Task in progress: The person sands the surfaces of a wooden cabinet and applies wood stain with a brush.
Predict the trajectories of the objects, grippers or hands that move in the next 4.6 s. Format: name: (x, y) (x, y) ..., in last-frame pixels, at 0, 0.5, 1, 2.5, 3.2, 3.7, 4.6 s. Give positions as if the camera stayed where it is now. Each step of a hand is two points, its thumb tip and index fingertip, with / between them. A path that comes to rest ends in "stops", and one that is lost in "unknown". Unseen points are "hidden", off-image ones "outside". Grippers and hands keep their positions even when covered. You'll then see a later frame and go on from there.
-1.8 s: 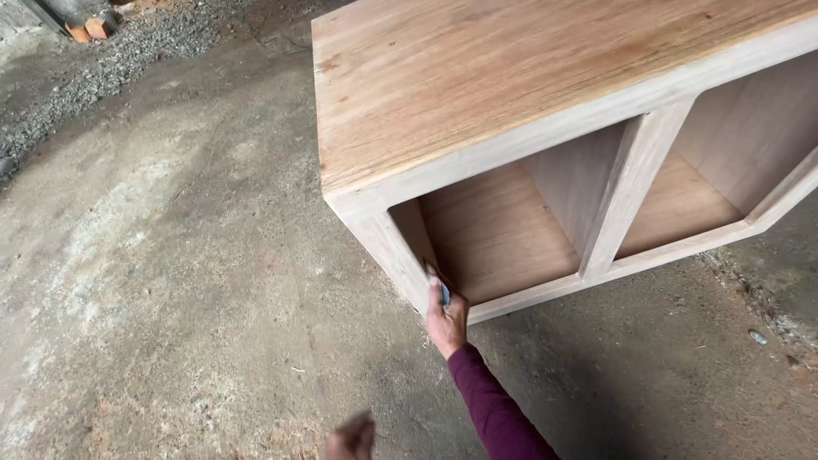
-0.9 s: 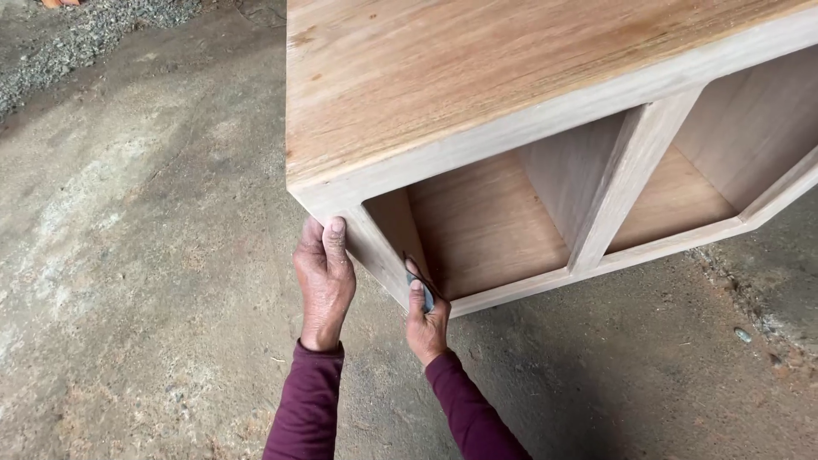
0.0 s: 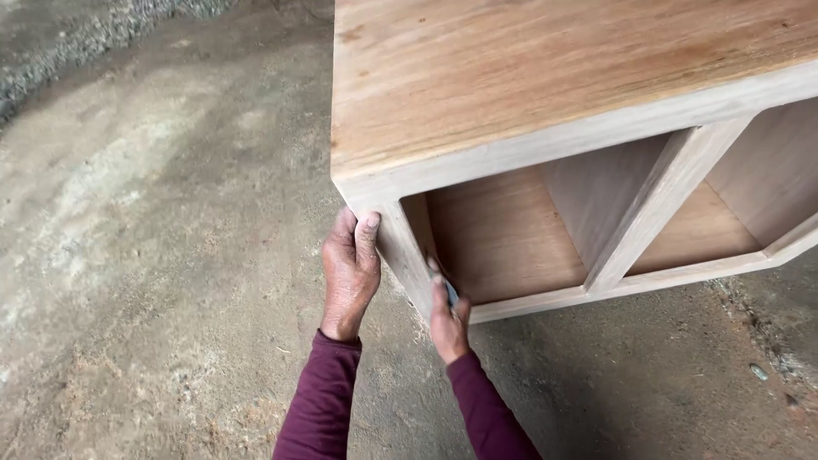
gray folded sandpaper: (447, 289) (447, 294) (450, 292) (445, 310) (423, 255) (431, 252) (449, 301)
right hand: (443, 277)/(440, 264) (436, 283)/(433, 266) (441, 276)/(432, 273) (435, 293)/(436, 269) (411, 241)/(409, 207) (418, 240)/(416, 208) (439, 289)/(439, 275)

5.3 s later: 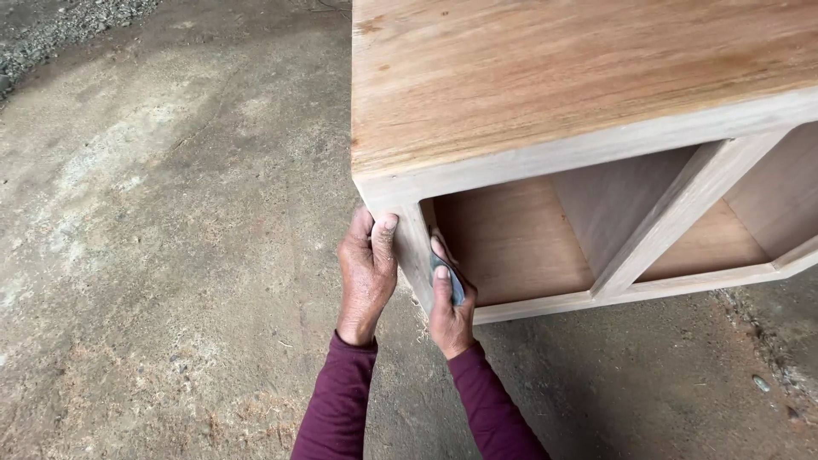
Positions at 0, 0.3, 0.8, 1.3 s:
gray folded sandpaper: (449, 277) (460, 308) stops
right hand: (440, 269)/(435, 240) (451, 299)/(446, 289) stops

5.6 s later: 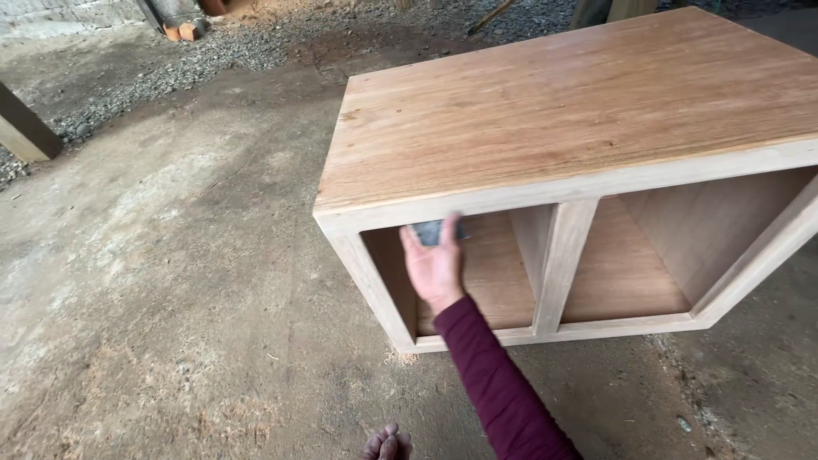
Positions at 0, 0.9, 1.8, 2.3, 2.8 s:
gray folded sandpaper: (432, 233) (457, 226) (444, 220) (409, 232) (398, 262)
left hand: (389, 432)/(390, 427) (402, 430)/(406, 420) (344, 429)/(347, 414) (338, 429)/(342, 414) (355, 425)/(360, 410)
right hand: (468, 214)/(454, 206) (493, 208)/(472, 193) (472, 211)/(457, 189) (451, 216)/(427, 231) (432, 264)/(429, 278)

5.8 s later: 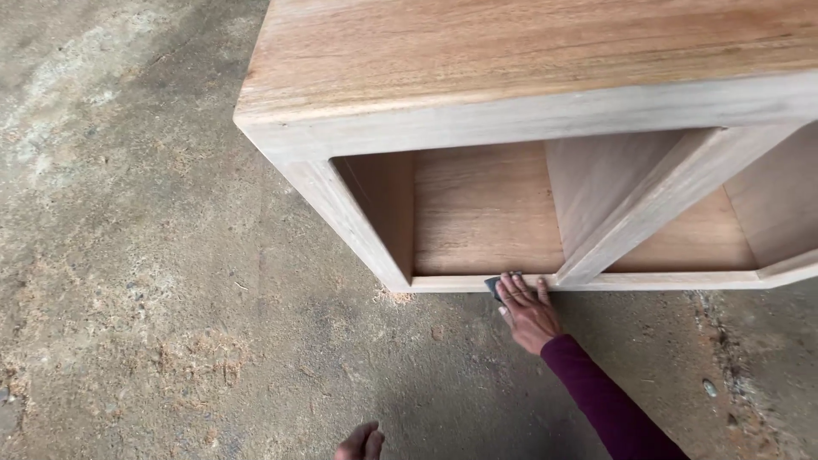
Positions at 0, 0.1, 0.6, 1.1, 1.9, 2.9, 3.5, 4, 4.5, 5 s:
gray folded sandpaper: (497, 287) (510, 286) (456, 297) (455, 287) (459, 292) (435, 299) (423, 290) (426, 291) (435, 299) (425, 303)
left hand: (381, 426)/(377, 417) (395, 410)/(391, 399) (449, 309)/(455, 299) (482, 297)/(494, 272) (469, 311)/(490, 281) (450, 308)/(467, 275) (454, 293)/(469, 277) (459, 288)/(469, 273) (473, 304)/(477, 278) (458, 297)/(465, 274)
right hand: (500, 310)/(495, 282) (511, 305)/(510, 279) (557, 326)/(550, 310) (615, 199)/(653, 174) (610, 208)/(637, 181) (611, 210)/(640, 185) (614, 210)/(641, 186) stops

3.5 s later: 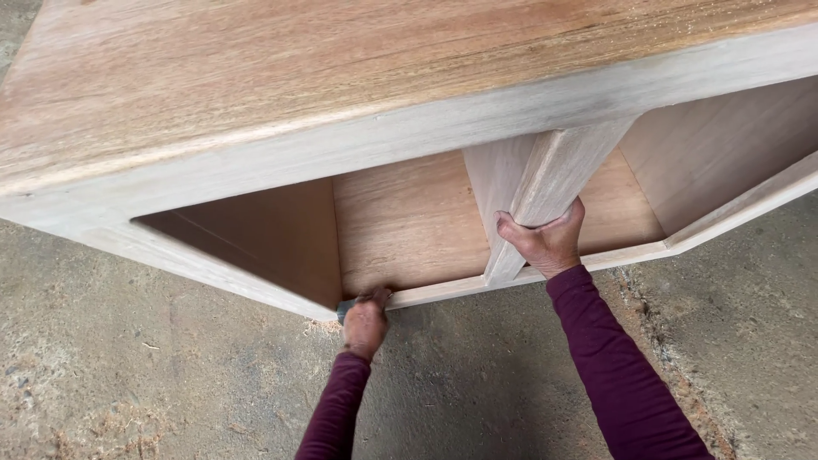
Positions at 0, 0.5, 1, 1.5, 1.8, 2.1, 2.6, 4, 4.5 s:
gray folded sandpaper: (348, 310) (350, 311) (360, 318) (349, 324) (367, 313) (419, 316) (398, 309) (382, 337) (384, 335)
left hand: (381, 309)/(394, 290) (384, 304)/(394, 286) (400, 319)/(402, 291) (384, 313)/(388, 289) (391, 320)/(399, 289) (437, 310)/(434, 285) (409, 316)/(413, 298) (419, 303)/(412, 299) (418, 309)/(404, 288)
right hand: (501, 216)/(524, 189) (503, 217)/(526, 190) (505, 218)/(527, 191) (506, 215)/(530, 190) (504, 212)/(528, 185) (504, 212)/(528, 187) (500, 212)/(525, 183) (587, 299)/(598, 257) (574, 300)/(569, 254)

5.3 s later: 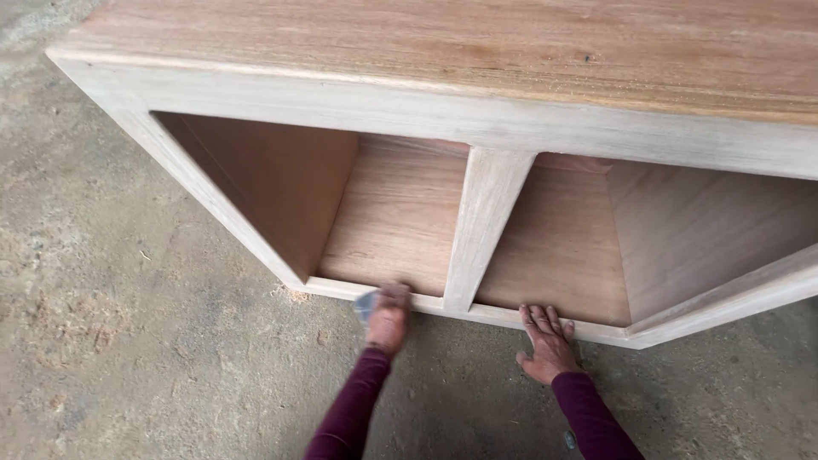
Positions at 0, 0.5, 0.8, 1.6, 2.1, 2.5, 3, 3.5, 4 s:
gray folded sandpaper: (368, 304) (398, 320) (293, 311) (309, 316) (353, 304) (394, 321) (389, 314) (355, 307) (346, 313)
left hand: (402, 302)/(406, 286) (415, 321)/(424, 297) (334, 292)/(326, 271) (335, 292)/(326, 276) (383, 303)/(385, 285) (420, 313)/(420, 300) (411, 310)/(408, 284) (381, 303)/(383, 284) (371, 312)/(376, 293)

